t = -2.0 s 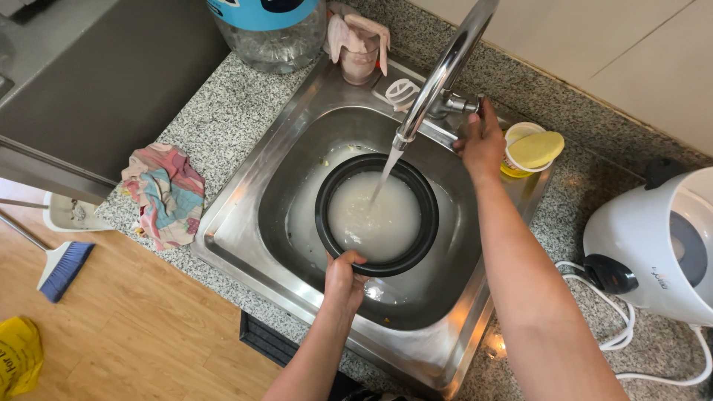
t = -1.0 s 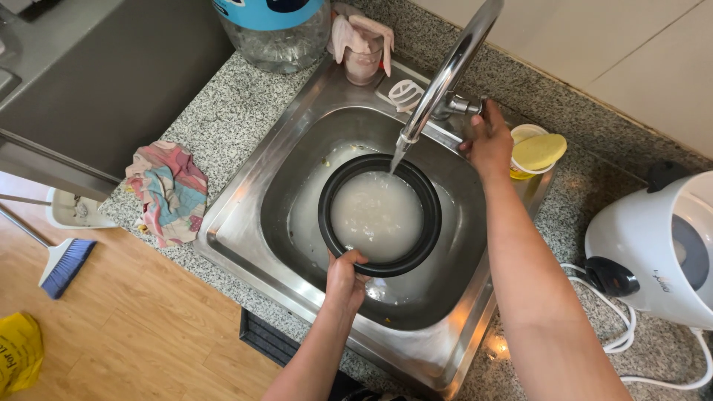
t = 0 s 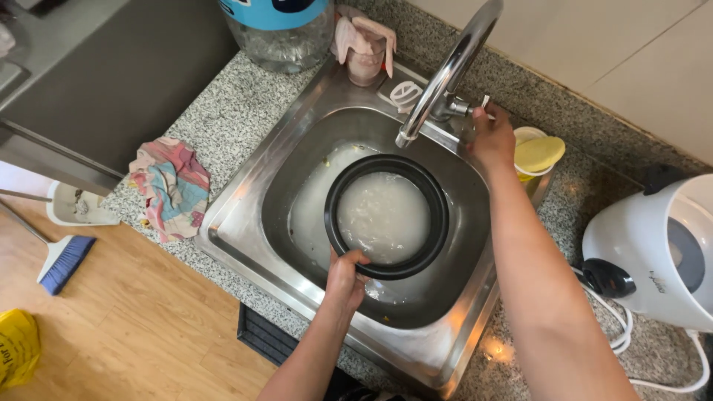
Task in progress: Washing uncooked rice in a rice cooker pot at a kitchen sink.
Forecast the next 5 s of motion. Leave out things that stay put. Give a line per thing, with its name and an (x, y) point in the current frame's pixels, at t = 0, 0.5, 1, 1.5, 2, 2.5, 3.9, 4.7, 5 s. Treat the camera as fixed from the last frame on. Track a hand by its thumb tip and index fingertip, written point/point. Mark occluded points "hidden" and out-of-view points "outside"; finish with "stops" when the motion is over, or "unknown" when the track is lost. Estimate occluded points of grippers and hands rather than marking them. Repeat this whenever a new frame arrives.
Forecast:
black rice cooker pot with rice: (387, 216) (392, 238) (402, 311) (411, 371) outside outside outside outside outside
left hand: (364, 258)/(350, 229) (365, 284)/(352, 246) (371, 368)/(351, 305) outside/(352, 362) outside outside outside outside outside
right hand: (475, 110)/(484, 107) (374, 218)/(384, 229) (382, 315)/(361, 280) outside/(400, 393) outside outside outside outside/(521, 392) outside/(547, 375)

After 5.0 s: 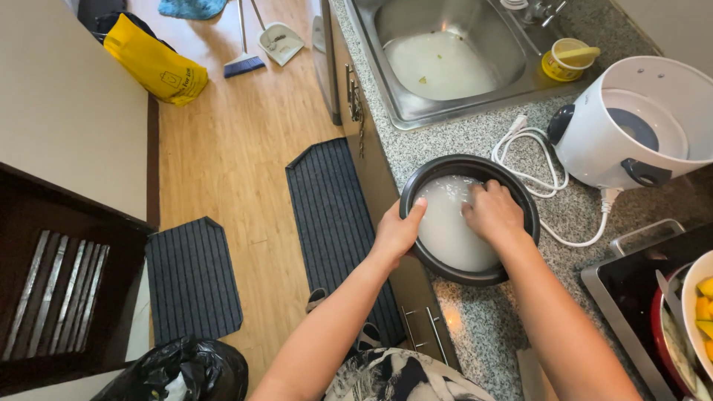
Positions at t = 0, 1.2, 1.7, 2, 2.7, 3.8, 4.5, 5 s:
left hand: (422, 202)/(421, 205) (423, 203)/(417, 206) (424, 206)/(418, 212) (427, 203)/(419, 203) (426, 205)/(418, 206) (425, 204)/(418, 203) (426, 205)/(406, 205) (425, 205)/(408, 216)
right hand: (462, 209)/(469, 190) (451, 250)/(447, 223) (439, 256)/(431, 244) (429, 232)/(430, 219) (464, 215)/(468, 192) (436, 220)/(466, 242) (471, 252)/(467, 236) (454, 253)/(446, 244)

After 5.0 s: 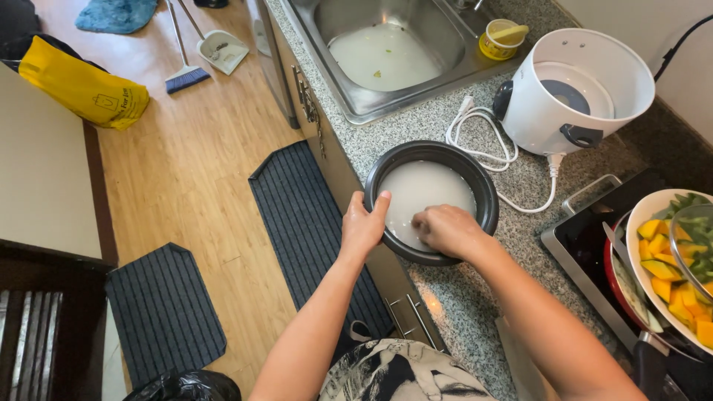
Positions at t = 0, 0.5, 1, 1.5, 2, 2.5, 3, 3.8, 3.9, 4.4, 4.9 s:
left hand: (387, 193)/(373, 207) (386, 192)/(371, 206) (386, 193)/(373, 209) (385, 194)/(374, 211) (384, 193)/(370, 209) (386, 194)/(373, 208) (385, 195)/(373, 206) (385, 195)/(374, 209) (385, 194)/(373, 209) (386, 193)/(374, 210) (391, 199)/(393, 204)
right hand: (423, 234)/(415, 227) (419, 205)/(410, 189) (427, 194)/(416, 183) (422, 196)/(421, 194) (416, 199)/(413, 193) (420, 203)/(419, 198) (404, 228)/(402, 220) (424, 235)/(418, 222) (425, 246)/(416, 232) (431, 208)/(436, 189) (437, 201)/(430, 179)

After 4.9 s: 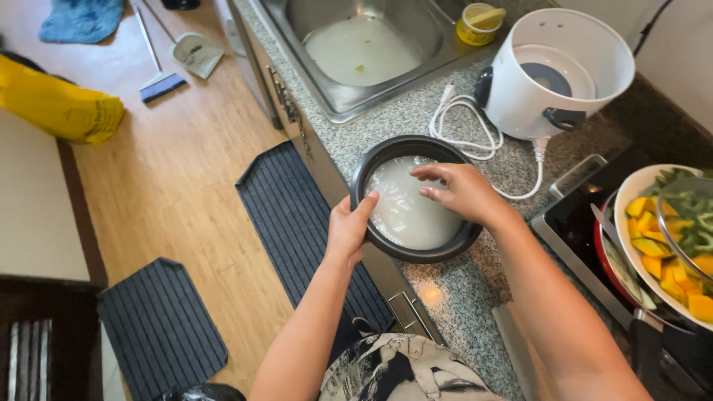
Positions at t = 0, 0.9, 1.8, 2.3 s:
black rice cooker pot with rice: (418, 198) (364, 96) (337, 36) (337, 40)
left hand: (375, 195)/(378, 200) (320, 98)/(320, 89) (301, 16)/(295, 13) (304, 14)/(295, 14)
right hand: (421, 193)/(412, 171) (448, 86)/(445, 80) (389, 70)/(383, 70) (386, 80)/(380, 83)

